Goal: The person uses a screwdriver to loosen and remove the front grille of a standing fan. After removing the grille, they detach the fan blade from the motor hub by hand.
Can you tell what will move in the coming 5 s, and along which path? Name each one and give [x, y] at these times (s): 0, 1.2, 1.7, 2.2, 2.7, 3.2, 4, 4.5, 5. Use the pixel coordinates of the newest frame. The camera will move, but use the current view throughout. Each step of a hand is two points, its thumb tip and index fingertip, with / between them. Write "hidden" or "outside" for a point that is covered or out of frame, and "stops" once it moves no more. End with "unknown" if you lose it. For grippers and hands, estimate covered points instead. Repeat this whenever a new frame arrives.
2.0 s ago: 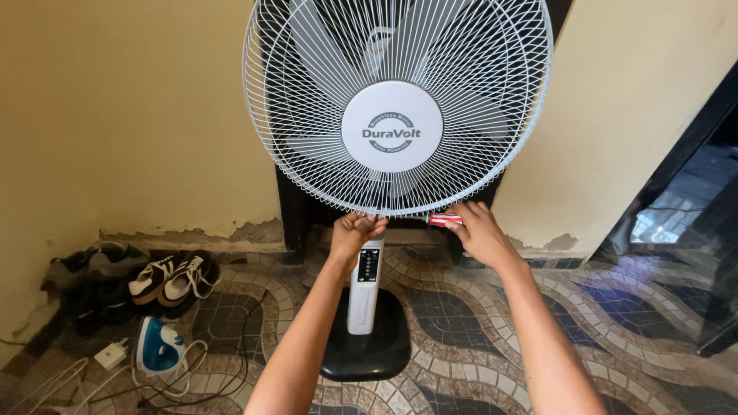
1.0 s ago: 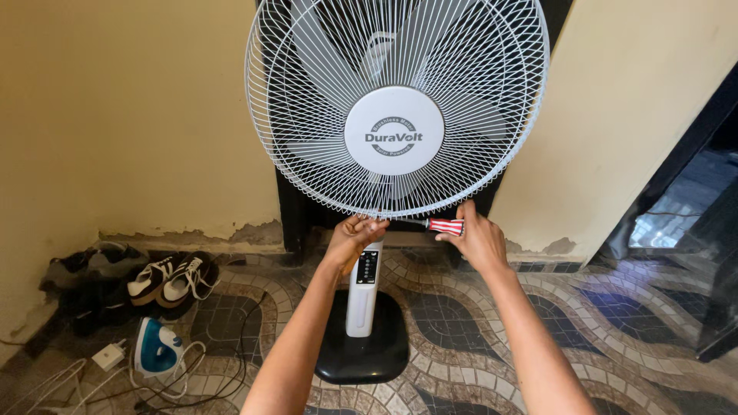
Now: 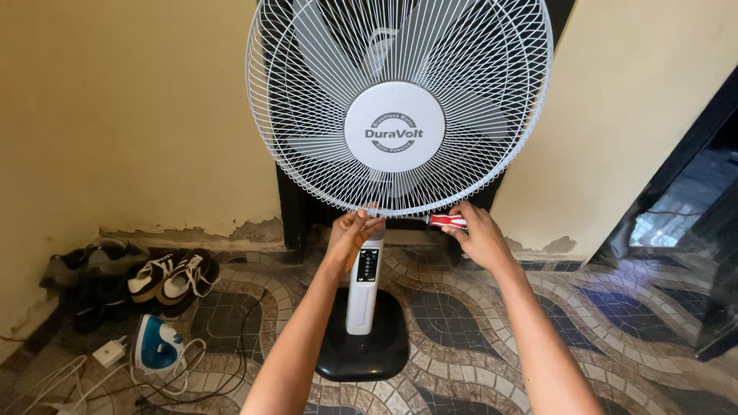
left hand: [360, 209]/[374, 209] [361, 202]/[356, 199] [352, 202]/[352, 204] [356, 203]/[356, 202] [358, 202]/[356, 202] [350, 192]/[322, 182] stops
right hand: [445, 228]/[457, 212] [440, 233]/[451, 215] [441, 228]/[452, 211] [439, 238]/[445, 223] [439, 229]/[446, 217] [445, 226]/[454, 209] stops

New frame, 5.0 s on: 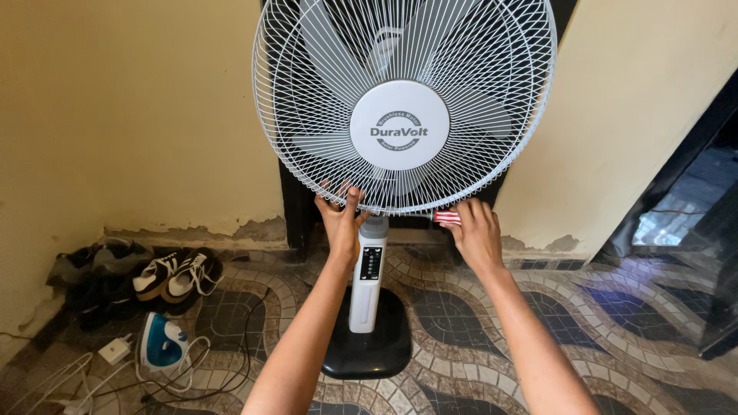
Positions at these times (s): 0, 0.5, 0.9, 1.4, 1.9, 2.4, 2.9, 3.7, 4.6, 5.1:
red and white screwdriver: [442, 216] [442, 216] [440, 217] [439, 220] [534, 203] [536, 167] [549, 171] [536, 175] [624, 222] [597, 263]
white front fan grille with DuraVolt logo: [400, 123] [400, 123] [400, 123] [400, 123] [400, 123] [392, 119] [409, 124] [382, 143] [458, 262] [479, 296]
left hand: [354, 190]/[329, 182] [354, 190]/[328, 182] [352, 190]/[327, 182] [352, 192]/[327, 182] [275, 160]/[243, 147] [301, 154]/[260, 131] [306, 162]/[274, 143] [293, 162]/[274, 159] [338, 257]/[346, 219] [381, 285]/[386, 284]
right hand: [445, 223]/[458, 209] [446, 223]/[456, 212] [444, 225]/[455, 210] [444, 230]/[458, 217] [512, 197]/[514, 204] [494, 160]/[508, 146] [504, 161]/[520, 146] [489, 167]/[515, 146] [576, 241]/[576, 212] [574, 267]/[568, 259]

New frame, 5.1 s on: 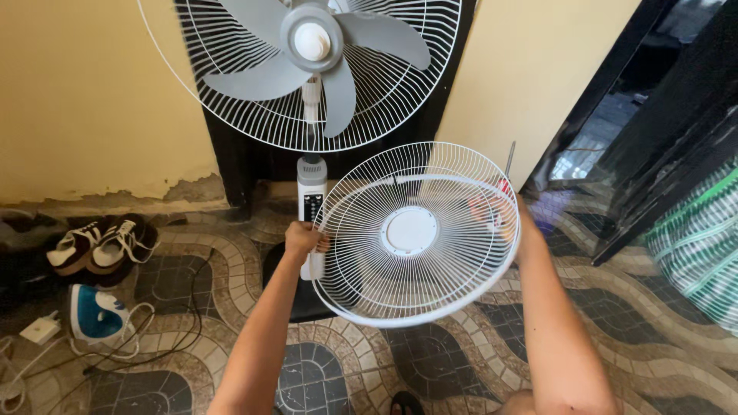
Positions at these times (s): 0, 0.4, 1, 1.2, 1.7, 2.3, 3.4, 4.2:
red and white screwdriver: [505, 187] [516, 202] [493, 220] [494, 224] [493, 243] [486, 290] [480, 291] [474, 292]
white front fan grille with DuraVolt logo: [411, 231] [404, 228] [399, 247] [401, 251] [411, 267] [413, 280] stops
left hand: [320, 234]/[324, 233] [314, 222]/[314, 214] [316, 221]/[314, 216] [318, 235]/[318, 221] [336, 261]/[336, 247] [355, 281]/[353, 265] [366, 292]/[356, 275] [362, 291]/[355, 278]
right hand: [487, 192]/[483, 187] [502, 201]/[492, 200] [479, 232]/[481, 226] [482, 236]/[482, 229] [483, 253]/[487, 252] [475, 292]/[489, 296] [473, 293]/[483, 295] [467, 296]/[480, 294]

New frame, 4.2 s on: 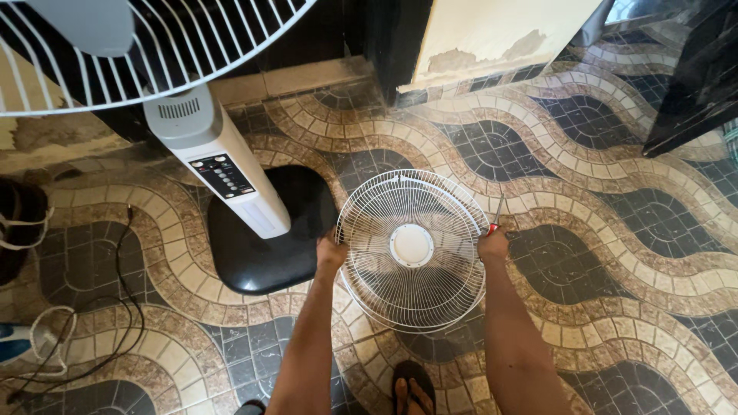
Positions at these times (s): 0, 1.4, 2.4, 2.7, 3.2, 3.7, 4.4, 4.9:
red and white screwdriver: [492, 228] [333, 340] outside hidden hidden hidden hidden hidden
white front fan grille with DuraVolt logo: [412, 246] outside stops
gray five-blade fan propeller: [90, 21] [90, 21] [90, 21] [90, 21] [90, 21] [90, 21] outside outside
left hand: [344, 240]/[333, 223] [232, 354]/[238, 340] outside outside outside outside outside outside
right hand: [483, 233]/[499, 229] [332, 344]/[340, 325] [127, 346]/[100, 329] unknown

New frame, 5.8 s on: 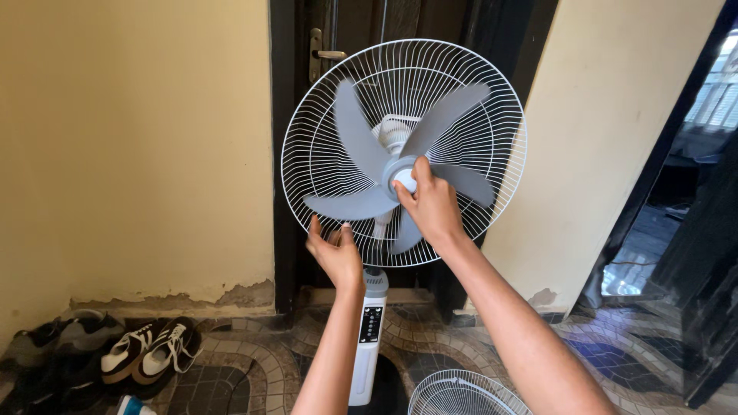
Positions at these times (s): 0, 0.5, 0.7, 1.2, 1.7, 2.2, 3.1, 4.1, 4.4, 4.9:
left hand: [345, 227]/[320, 215] [339, 207]/[342, 203] [336, 206]/[337, 199] [334, 201]/[290, 173] [396, 263]/[393, 270] [338, 215]/[326, 196] [333, 219]/[335, 210] [338, 226]/[339, 216] [338, 226]/[340, 213] [344, 214]/[335, 186]

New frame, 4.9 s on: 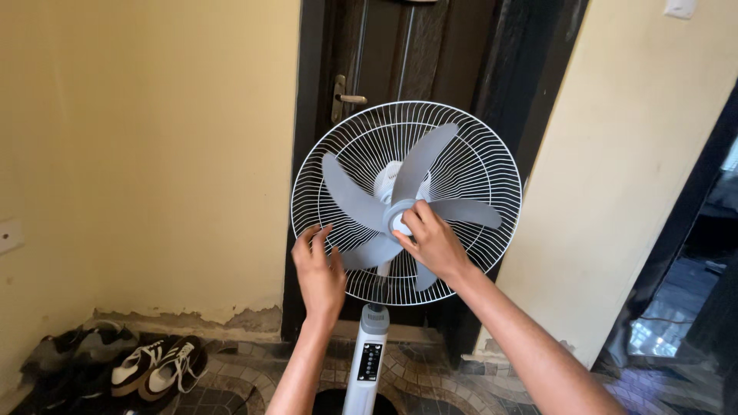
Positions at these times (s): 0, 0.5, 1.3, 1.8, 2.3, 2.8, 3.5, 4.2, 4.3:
left hand: [337, 250]/[330, 225] [370, 249]/[360, 248] [349, 258]/[336, 210] [343, 239]/[337, 223] [356, 244]/[346, 210] [362, 245]/[358, 242] [351, 257]/[355, 217] [384, 202]/[401, 175] [380, 201]/[403, 174]

